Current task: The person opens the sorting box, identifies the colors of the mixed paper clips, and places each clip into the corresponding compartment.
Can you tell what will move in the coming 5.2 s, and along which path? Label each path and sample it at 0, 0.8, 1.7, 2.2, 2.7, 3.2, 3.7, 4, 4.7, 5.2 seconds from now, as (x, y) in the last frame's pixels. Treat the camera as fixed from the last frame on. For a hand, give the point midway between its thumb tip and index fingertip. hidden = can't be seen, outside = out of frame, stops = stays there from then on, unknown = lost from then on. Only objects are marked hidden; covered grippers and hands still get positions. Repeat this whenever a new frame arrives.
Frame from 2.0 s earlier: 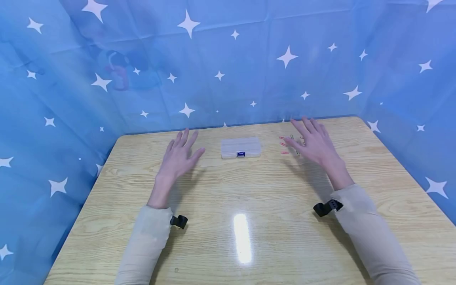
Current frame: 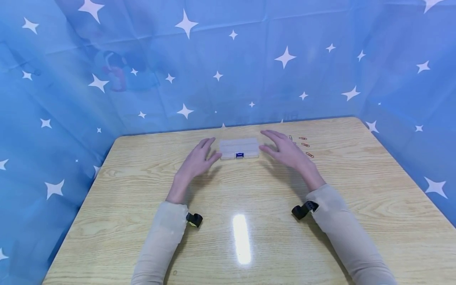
left hand: (223, 145) (229, 144) (234, 145) (234, 146) (233, 148) (233, 147) stops
right hand: (266, 139) (255, 148) (249, 153) (249, 154) (249, 154) (248, 154) (249, 157) (250, 159) (249, 156) (254, 149)

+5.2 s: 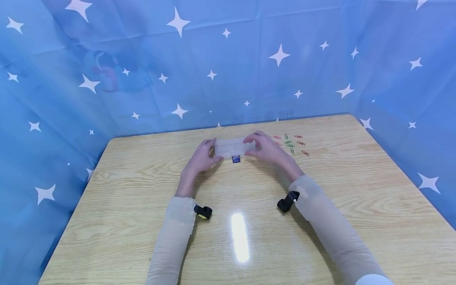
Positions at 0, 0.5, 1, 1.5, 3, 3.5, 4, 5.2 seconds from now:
right hand: (249, 148) (254, 146) (254, 143) (254, 141) (257, 132) (256, 135) (256, 135) (268, 132)

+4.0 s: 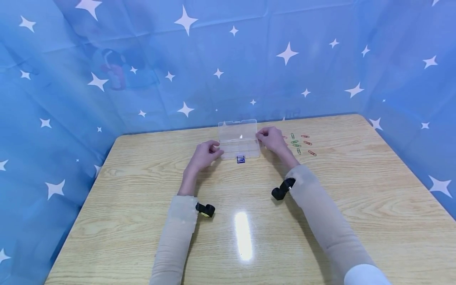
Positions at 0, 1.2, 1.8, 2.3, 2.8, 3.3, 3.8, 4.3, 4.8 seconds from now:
right hand: (263, 135) (274, 131) (283, 133) (289, 137) (293, 144) (293, 148) (293, 152) stops

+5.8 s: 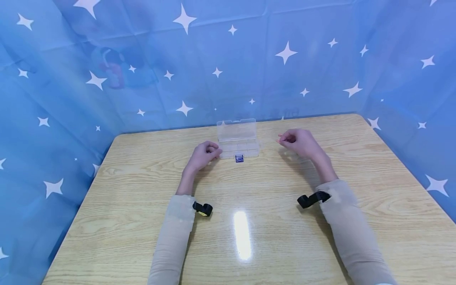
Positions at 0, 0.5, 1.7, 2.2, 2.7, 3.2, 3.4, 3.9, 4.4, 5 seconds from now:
pink paper clip: (278, 141) (271, 137) (259, 141) (254, 144) (253, 146) (253, 153) stops
right hand: (286, 143) (280, 139) (267, 142) (263, 146) (261, 147) (261, 147) (261, 146) (268, 140) (277, 135) (286, 135)

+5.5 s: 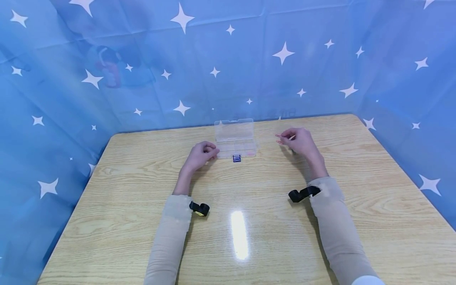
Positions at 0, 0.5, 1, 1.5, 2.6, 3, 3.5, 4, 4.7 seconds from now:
pink paper clip: (280, 142) (280, 142) (278, 142) (278, 142) (273, 135) (270, 136) (260, 139) (253, 142) (252, 148)
right hand: (287, 138) (287, 141) (287, 144) (287, 142) (281, 137) (278, 137) (268, 140) (261, 144) (259, 147)

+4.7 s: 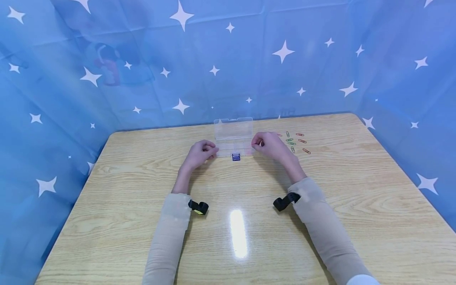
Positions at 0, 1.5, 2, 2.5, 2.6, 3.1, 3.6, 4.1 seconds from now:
right hand: (258, 146) (268, 136) (277, 131) (283, 130) (284, 131) (285, 133) (284, 136) (285, 137)

